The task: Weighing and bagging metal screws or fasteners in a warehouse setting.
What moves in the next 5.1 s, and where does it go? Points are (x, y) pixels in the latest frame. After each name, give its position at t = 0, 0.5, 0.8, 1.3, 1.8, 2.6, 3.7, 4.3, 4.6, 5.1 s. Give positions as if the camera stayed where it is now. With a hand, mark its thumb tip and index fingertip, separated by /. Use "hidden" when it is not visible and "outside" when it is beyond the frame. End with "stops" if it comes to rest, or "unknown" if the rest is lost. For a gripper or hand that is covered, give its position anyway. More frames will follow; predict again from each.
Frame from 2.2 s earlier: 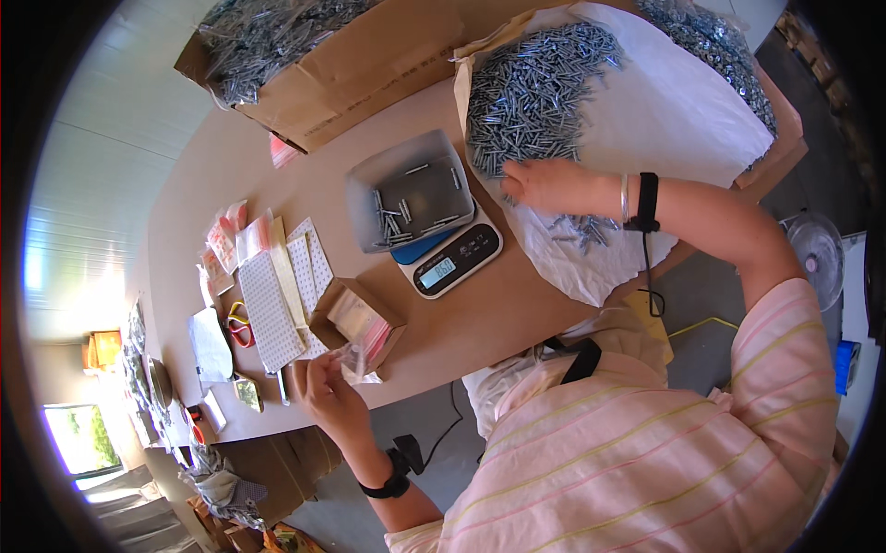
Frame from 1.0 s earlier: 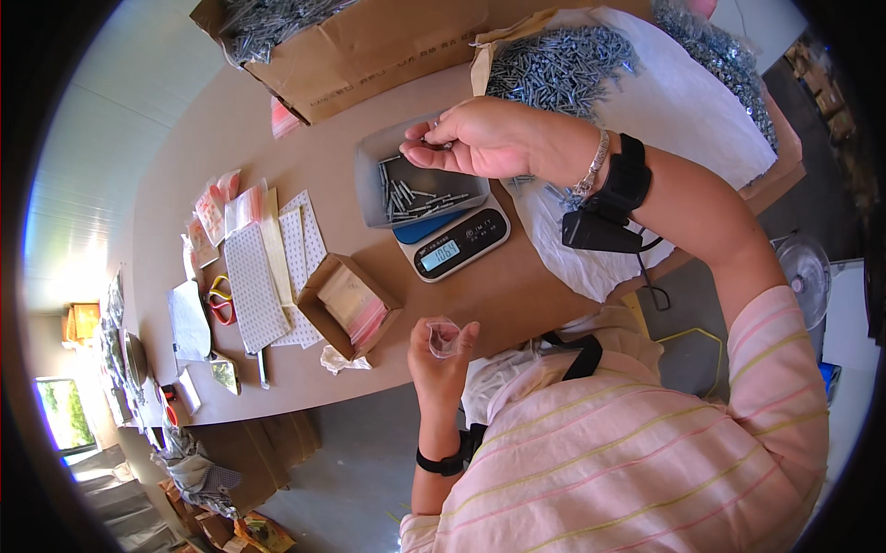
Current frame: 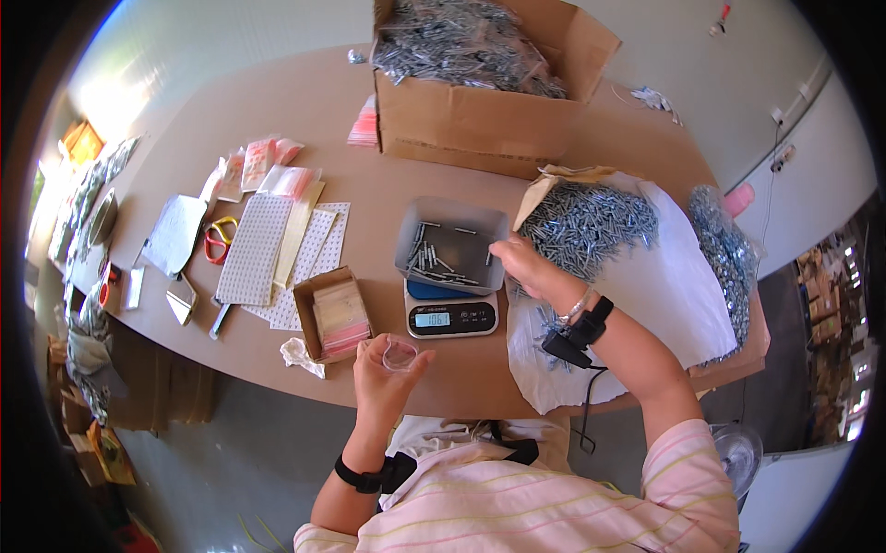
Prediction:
gray translucent plastic tub: (451, 246) (457, 300) (435, 316) (425, 340) (435, 349) (653, 273) (648, 246) (530, 226) (448, 248) (447, 250)
small clear zip bag: (399, 357) (430, 347) (436, 349) (423, 366) (423, 370) (424, 376) (419, 374) (426, 376) (460, 383) (465, 375)
batch of silver screws: (435, 261) (449, 302) (430, 340) (424, 366) (423, 371) (421, 380) (414, 378) (423, 381) (458, 387) (462, 378)
batch of silver screws: hidden hidden hidden hidden hidden hidden (629, 251) (507, 236) (439, 278) (439, 278)
left hand: (430, 359)/(412, 358) (442, 352)/(428, 349) (451, 359)/(429, 350) (453, 352)/(427, 329) (456, 358)/(426, 329) (431, 398)/(409, 349) (402, 382)/(410, 368) (407, 383)/(417, 375) (442, 390)/(452, 384) (448, 386)/(452, 380)
right hand: (488, 246)/(485, 241) (470, 325)/(487, 235) (444, 388)/(447, 291) (452, 427)/(449, 342) (473, 436)/(460, 371) (622, 296)/(666, 284) (640, 272)/(680, 257) (585, 220)/(562, 224) (494, 237)/(508, 221) (483, 392)/(486, 380)

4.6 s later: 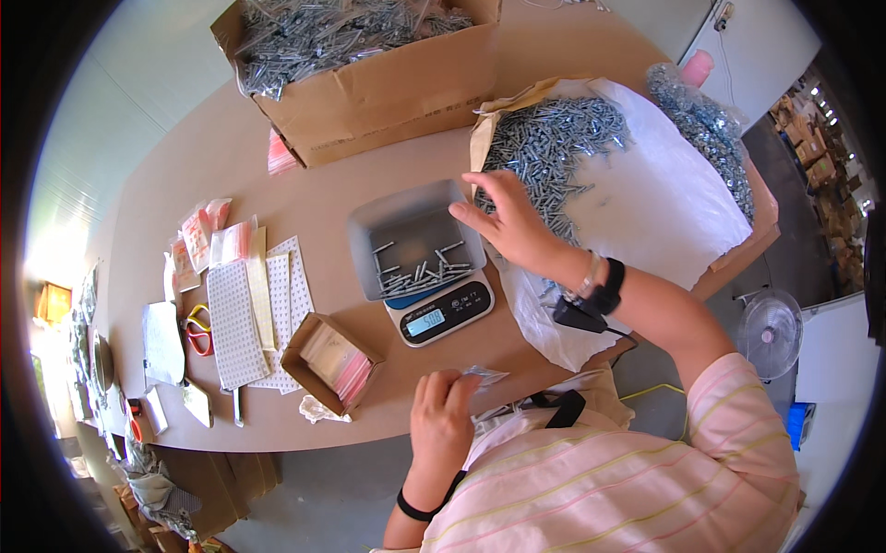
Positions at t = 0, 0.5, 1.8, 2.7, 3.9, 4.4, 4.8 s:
small clear zip bag: hidden hidden hidden hidden (365, 369) (381, 378) (451, 380)
single silver screw: hidden hidden hidden hidden (427, 263) (450, 217) hidden
left hand: (467, 391)/(474, 383) (472, 384)/(473, 378) (480, 389)/(481, 380) (359, 382)/(348, 369) (381, 365)/(355, 369) (371, 376)/(383, 369) (455, 382)/(452, 373)
right hand: (458, 213)/(468, 186) (510, 378)/(508, 364) (501, 384)/(499, 375) (421, 159)/(420, 146) (434, 266)/(430, 254) (465, 215)/(467, 208) (593, 248)/(587, 216)

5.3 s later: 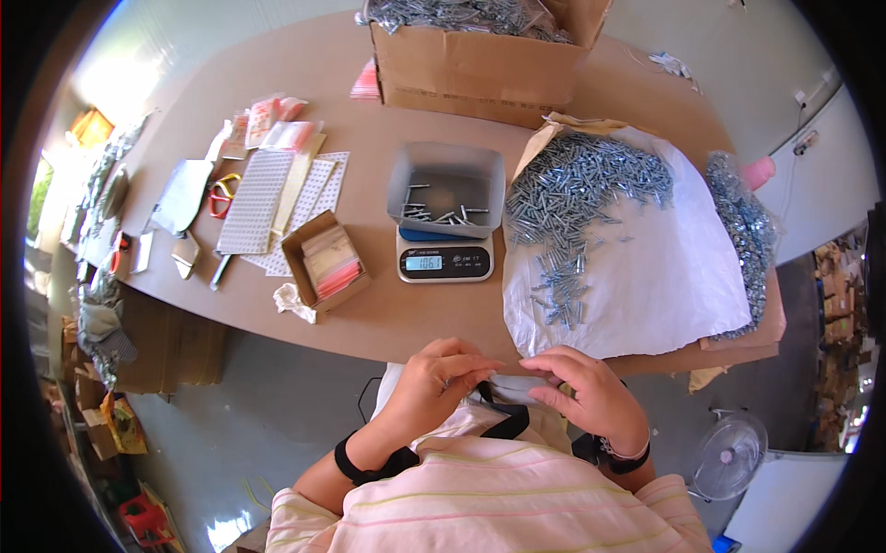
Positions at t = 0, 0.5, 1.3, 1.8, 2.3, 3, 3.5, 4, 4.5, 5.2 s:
small clear zip bag: (509, 371) (502, 364) (429, 340) (373, 371) (378, 321) (354, 325) (343, 310) (336, 304) (345, 300) (365, 345)
left hand: (482, 370)/(494, 363) (513, 359)/(520, 352) (415, 321)/(427, 312) (371, 341)/(350, 346) (368, 314)/(356, 314) (367, 317)/(361, 321) (365, 299)/(345, 280) (350, 297)/(341, 283) (353, 297)/(348, 281) (375, 346)/(367, 328)
right hand: (531, 394)/(529, 364) (526, 399)/(517, 369) (519, 392)/(515, 365) (566, 341)/(582, 328) (561, 337)/(578, 322) (553, 331)/(573, 320) (546, 322)/(565, 316) (542, 333)/(559, 319) (546, 333)/(563, 316) (528, 359)/(547, 330)

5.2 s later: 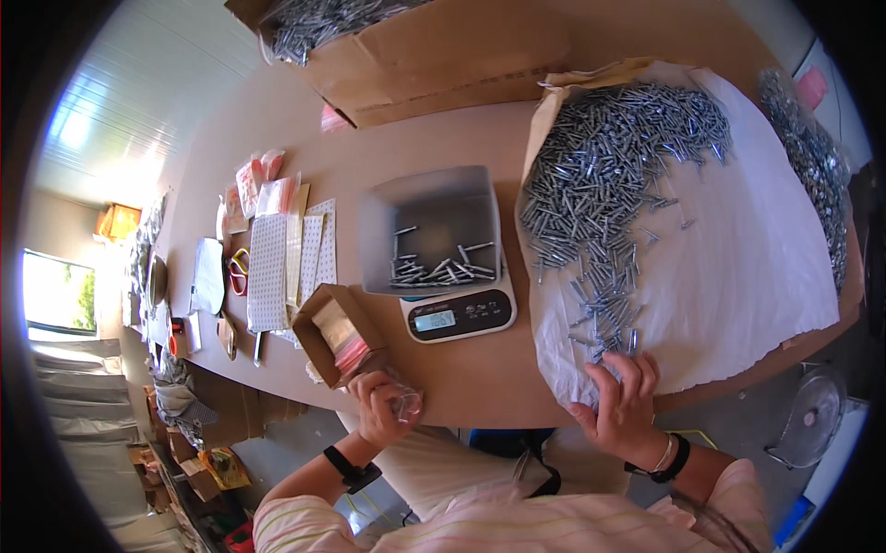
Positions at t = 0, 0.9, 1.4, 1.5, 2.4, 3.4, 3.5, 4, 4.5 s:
gray translucent plastic tub: (429, 231) (429, 231) (429, 231) (429, 231) (453, 222) (307, 420) (308, 426) (537, 285) (684, 146)
small clear zip bag: (404, 401) (483, 485) (485, 464) (484, 458) (430, 353) (455, 349) (454, 354) (440, 379) (439, 391)
batch of silver screws: (436, 268) (436, 268) (436, 268) (436, 268) (460, 249) (404, 376) (403, 382) (445, 374) (443, 385)
left hand: (417, 396)/(399, 388) (496, 477)/(475, 470) (486, 449)/(480, 428) (485, 442)/(475, 421) (459, 355)/(444, 351) (476, 357)/(458, 343) (476, 358)/(458, 343) (473, 365)/(432, 368) (470, 386)/(428, 374)
right hand: (574, 398)/(595, 362) (474, 512)/(481, 508) (455, 485)/(449, 468) (451, 483)/(448, 464) (498, 200)/(508, 181) (388, 439)/(316, 373) (394, 445)/(317, 387) (587, 341)/(686, 259) (654, 187)/(709, 163)

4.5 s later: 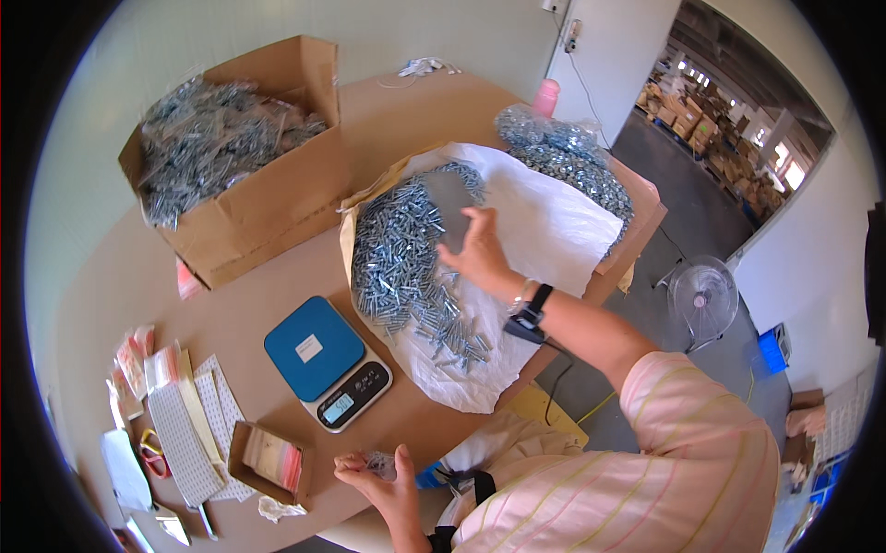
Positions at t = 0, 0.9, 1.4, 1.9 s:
gray translucent plastic tub: (451, 205) (366, 257) (290, 349) (290, 349)
small clear zip bag: (379, 465) (374, 456) (400, 456) (396, 453)
batch of silver screws: (379, 465) (368, 455) (402, 454) (398, 452)
batch of silver screws: hidden (367, 260) (280, 352) (280, 352)
left hand: (398, 446)/(361, 457) (361, 471)/(348, 443) (383, 466)/(383, 454) (382, 468)/(380, 463)
right hand: (445, 244)/(475, 206) (405, 227)/(388, 236) (358, 410)/(347, 374) (417, 444)/(415, 438)

